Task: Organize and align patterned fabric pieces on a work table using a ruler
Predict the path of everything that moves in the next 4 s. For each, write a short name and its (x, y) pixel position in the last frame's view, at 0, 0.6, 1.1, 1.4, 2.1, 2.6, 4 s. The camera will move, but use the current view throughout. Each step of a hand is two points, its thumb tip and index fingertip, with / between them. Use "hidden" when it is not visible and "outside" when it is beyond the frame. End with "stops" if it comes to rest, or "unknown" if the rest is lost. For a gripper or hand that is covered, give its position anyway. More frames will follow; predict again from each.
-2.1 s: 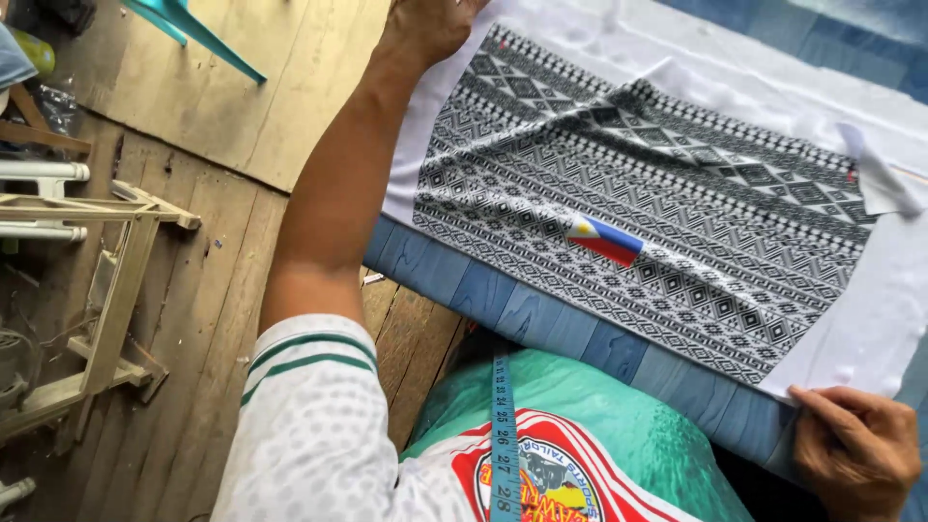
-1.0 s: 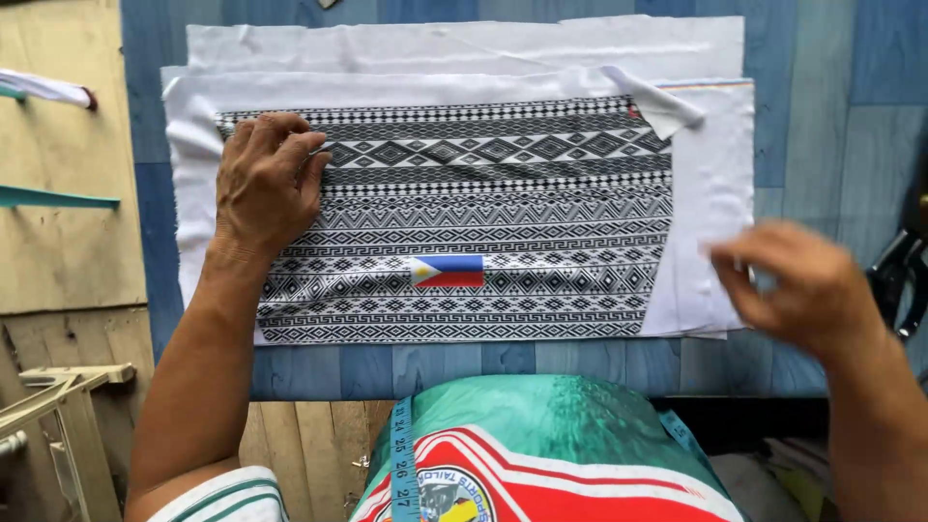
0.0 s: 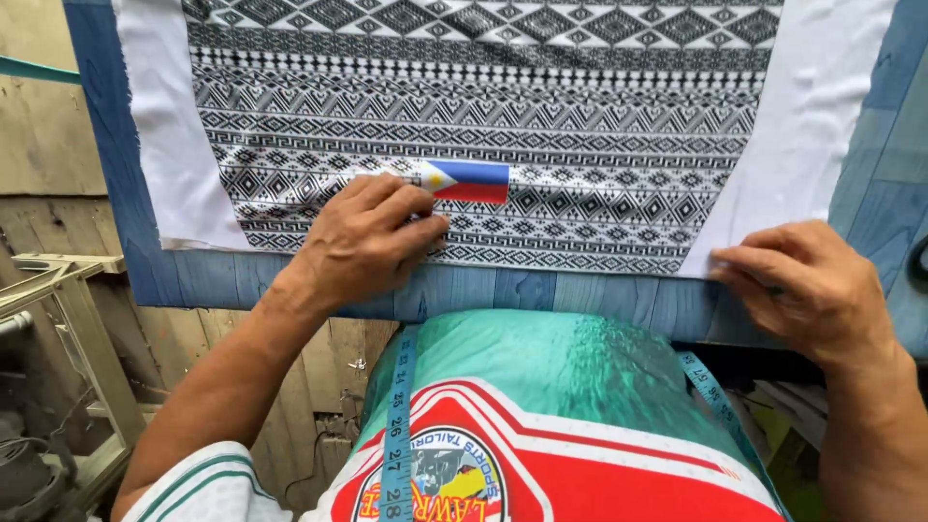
black-and-white patterned fabric with flag print: (486, 116) (476, 120) (486, 111) (481, 96) (475, 111) (489, 106) (550, 60)
left hand: (447, 231)/(445, 219) (421, 173)/(420, 157) (421, 146)/(403, 91) (470, 187)/(461, 84) (464, 189)/(455, 89) (364, 86)/outside outside
right hand: (723, 267)/(720, 250) (723, 260)/(718, 253) (689, 242)/(690, 224) (484, 215)/(461, 116) outside outside outside

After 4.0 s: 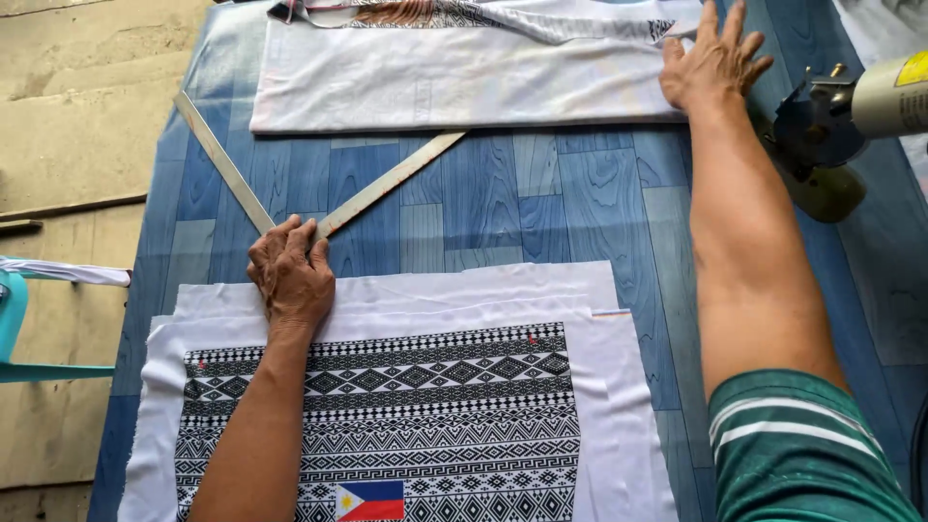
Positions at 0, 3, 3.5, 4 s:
L-shaped metal ruler: (377, 188) hidden outside (839, 407)
folded white printed shirt: (464, 70) (528, 105) stops
right hand: (661, 43)/(698, 1) outside outside outside

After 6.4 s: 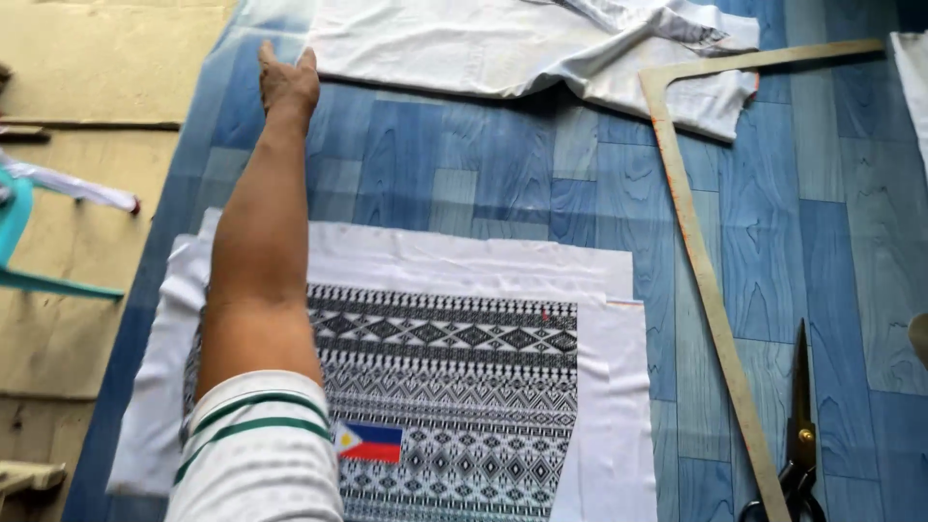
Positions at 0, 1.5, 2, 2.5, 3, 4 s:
folded white printed shirt: (515, 43) hidden (435, 60) (438, 79) (409, 75) (459, 82)

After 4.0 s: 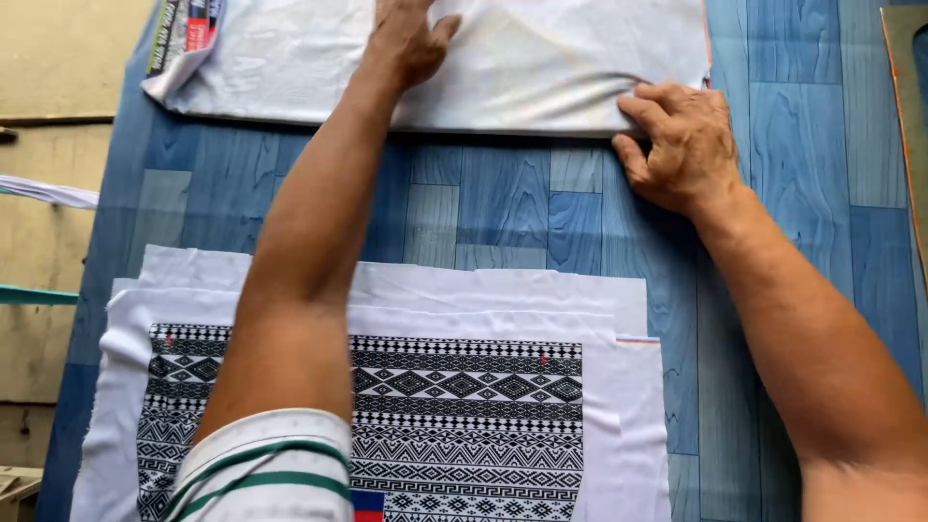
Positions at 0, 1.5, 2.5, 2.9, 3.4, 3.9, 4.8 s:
black-and-white patterned fabric with flag print: (384, 428) (384, 428) (384, 428) (361, 460) (360, 456) (352, 445) (377, 466)
folded white printed shirt: (442, 65) (476, 164) (640, 231) stops
left hand: (457, 20)/outside (402, 234)/(417, 197) unknown
right hand: (617, 141)/(622, 100) (588, 162)/(602, 107) (615, 447)/(596, 423) (688, 493)/(675, 481) (692, 494)/(676, 494) (673, 446)/(622, 433) (572, 413)/(548, 402)

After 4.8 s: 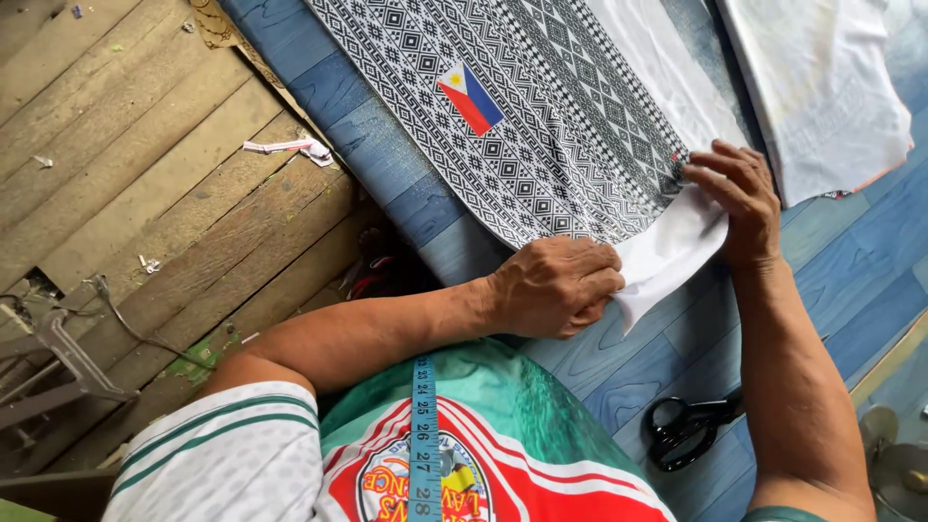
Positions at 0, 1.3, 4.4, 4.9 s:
black-and-white patterned fabric with flag print: (529, 94) (550, 91) (472, 30) (460, 21)
left hand: (603, 285)/(611, 287) (451, 111)/(458, 97) outside outside
right hand: (706, 181)/(688, 167) (702, 90)/(715, 48) unknown

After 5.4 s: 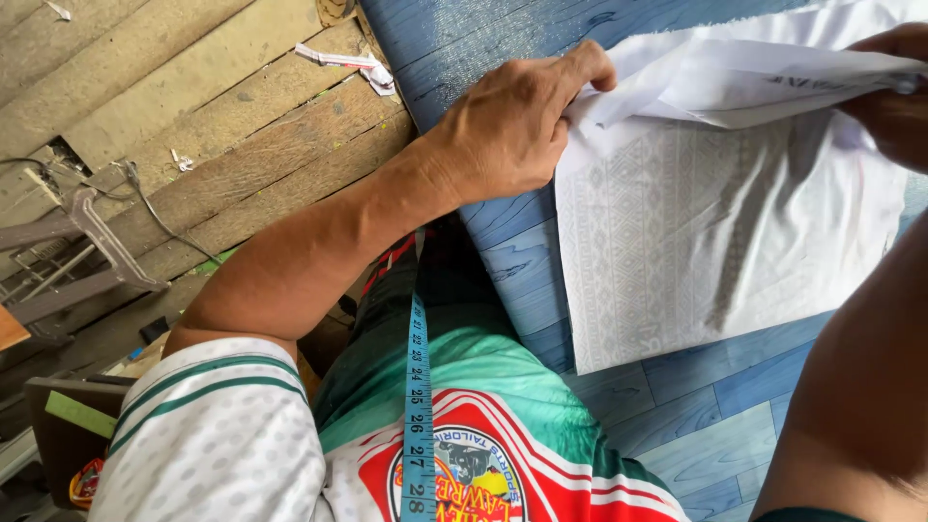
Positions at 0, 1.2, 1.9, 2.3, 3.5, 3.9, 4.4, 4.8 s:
black-and-white patterned fabric with flag print: (725, 196) (736, 189) (775, 211) (795, 209) hidden (712, 238) (726, 303) (721, 310)
left hand: (547, 118)/(604, 88) (713, 172)/(751, 140) (769, 204)/(807, 160) (781, 203)/(812, 145) unknown
right hand: (829, 97)/(843, 54) (825, 172)/(795, 118) (846, 143)/(847, 58) outside unknown

